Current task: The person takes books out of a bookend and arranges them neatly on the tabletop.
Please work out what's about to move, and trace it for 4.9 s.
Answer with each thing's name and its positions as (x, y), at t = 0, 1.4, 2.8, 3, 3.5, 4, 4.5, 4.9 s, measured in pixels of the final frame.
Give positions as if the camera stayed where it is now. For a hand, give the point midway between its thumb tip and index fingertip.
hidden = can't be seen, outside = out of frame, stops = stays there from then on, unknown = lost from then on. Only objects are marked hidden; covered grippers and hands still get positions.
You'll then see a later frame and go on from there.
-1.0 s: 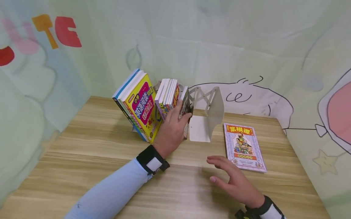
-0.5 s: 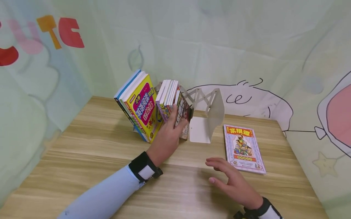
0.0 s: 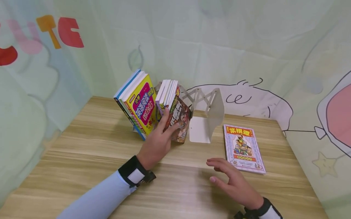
dark red Sherlock Holmes book: (179, 120) (204, 169) (209, 156) (217, 149) (238, 142) (249, 143) (244, 148) (243, 147)
left hand: (168, 129) (181, 177) (169, 150) (169, 148) (168, 150) (167, 152) stops
right hand: (202, 169) (207, 164) (218, 162) (225, 155) (244, 149) (258, 147) (253, 148) (252, 145)

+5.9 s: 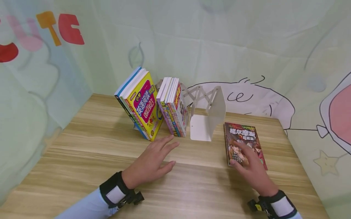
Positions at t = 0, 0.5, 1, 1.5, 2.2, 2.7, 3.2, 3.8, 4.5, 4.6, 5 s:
white book with pink title banner: (180, 108) (180, 108) (180, 108) (180, 108) (180, 108) (183, 109) (188, 107) (186, 106) (188, 105) (188, 106) (191, 106)
left hand: (171, 152) (173, 153) (175, 154) (173, 112) (176, 102) (177, 102) (185, 104) (183, 106) (186, 105) (186, 106) (187, 111)
right hand: (224, 150) (201, 157) (195, 161) (196, 161) (197, 161) (196, 162) (197, 163) (194, 161) (198, 159) stops

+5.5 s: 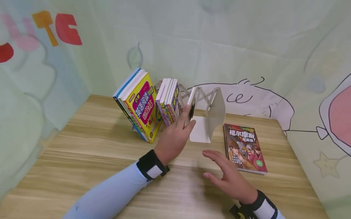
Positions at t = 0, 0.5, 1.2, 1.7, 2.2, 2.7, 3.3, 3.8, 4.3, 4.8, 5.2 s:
white book with pink title banner: (189, 111) (184, 117) (198, 159) (200, 166) (204, 164) (234, 148) (251, 146) (246, 148) stops
left hand: (184, 123) (176, 127) (176, 162) (177, 166) (175, 152) (173, 151) (173, 156) (171, 156) (173, 160) stops
right hand: (197, 162) (200, 161) (208, 156) (207, 166) (214, 163) (241, 148) (259, 145) (255, 145) (253, 147) (244, 147) (225, 153)

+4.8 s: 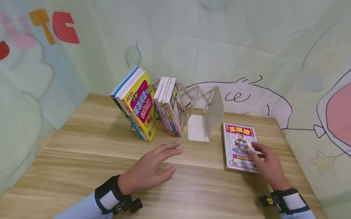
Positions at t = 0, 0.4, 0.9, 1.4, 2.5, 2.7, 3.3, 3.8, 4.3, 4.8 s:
cream book with blue title banner: (177, 108) (177, 108) (177, 108) (177, 108) (177, 108) (177, 108) (177, 108) (181, 108) (185, 107) (184, 107)
left hand: (173, 159) (173, 159) (173, 159) (174, 161) (172, 104) (173, 102) (173, 103) (177, 103) (180, 107) (179, 111)
right hand: (243, 146) (223, 152) (203, 157) (197, 160) (200, 161) (200, 161) (197, 162) stops

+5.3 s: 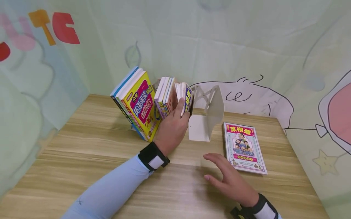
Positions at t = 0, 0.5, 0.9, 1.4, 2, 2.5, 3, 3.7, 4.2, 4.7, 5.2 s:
cream book with blue title banner: (185, 106) (184, 106) (184, 108) (186, 111) (183, 116) (179, 123) (197, 164) (197, 170) (201, 163) (241, 141) (245, 146)
left hand: (181, 115) (183, 114) (184, 110) (183, 117) (173, 123) (167, 130) (176, 163) (177, 163) (170, 148) (171, 149) (175, 154)
right hand: (198, 165) (198, 165) (197, 165) (196, 166) (198, 166) (202, 163) (208, 157) (205, 173) (214, 165) (247, 147) (255, 146)

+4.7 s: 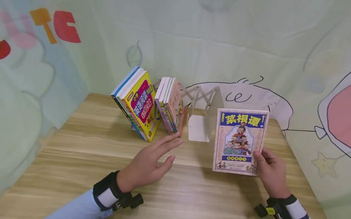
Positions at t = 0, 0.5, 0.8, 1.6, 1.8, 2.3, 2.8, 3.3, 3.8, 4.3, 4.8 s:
cream book with blue title banner: (240, 142) (244, 147) stops
left hand: (171, 149) (174, 154) (177, 159) (177, 159) (177, 157) (175, 154) (176, 154) (177, 153) (169, 118) (172, 105) (172, 109)
right hand: (246, 148) (255, 147) (255, 148) (259, 151) (249, 148) (214, 157) (201, 158) (197, 158) (197, 163) (198, 165) (198, 166)

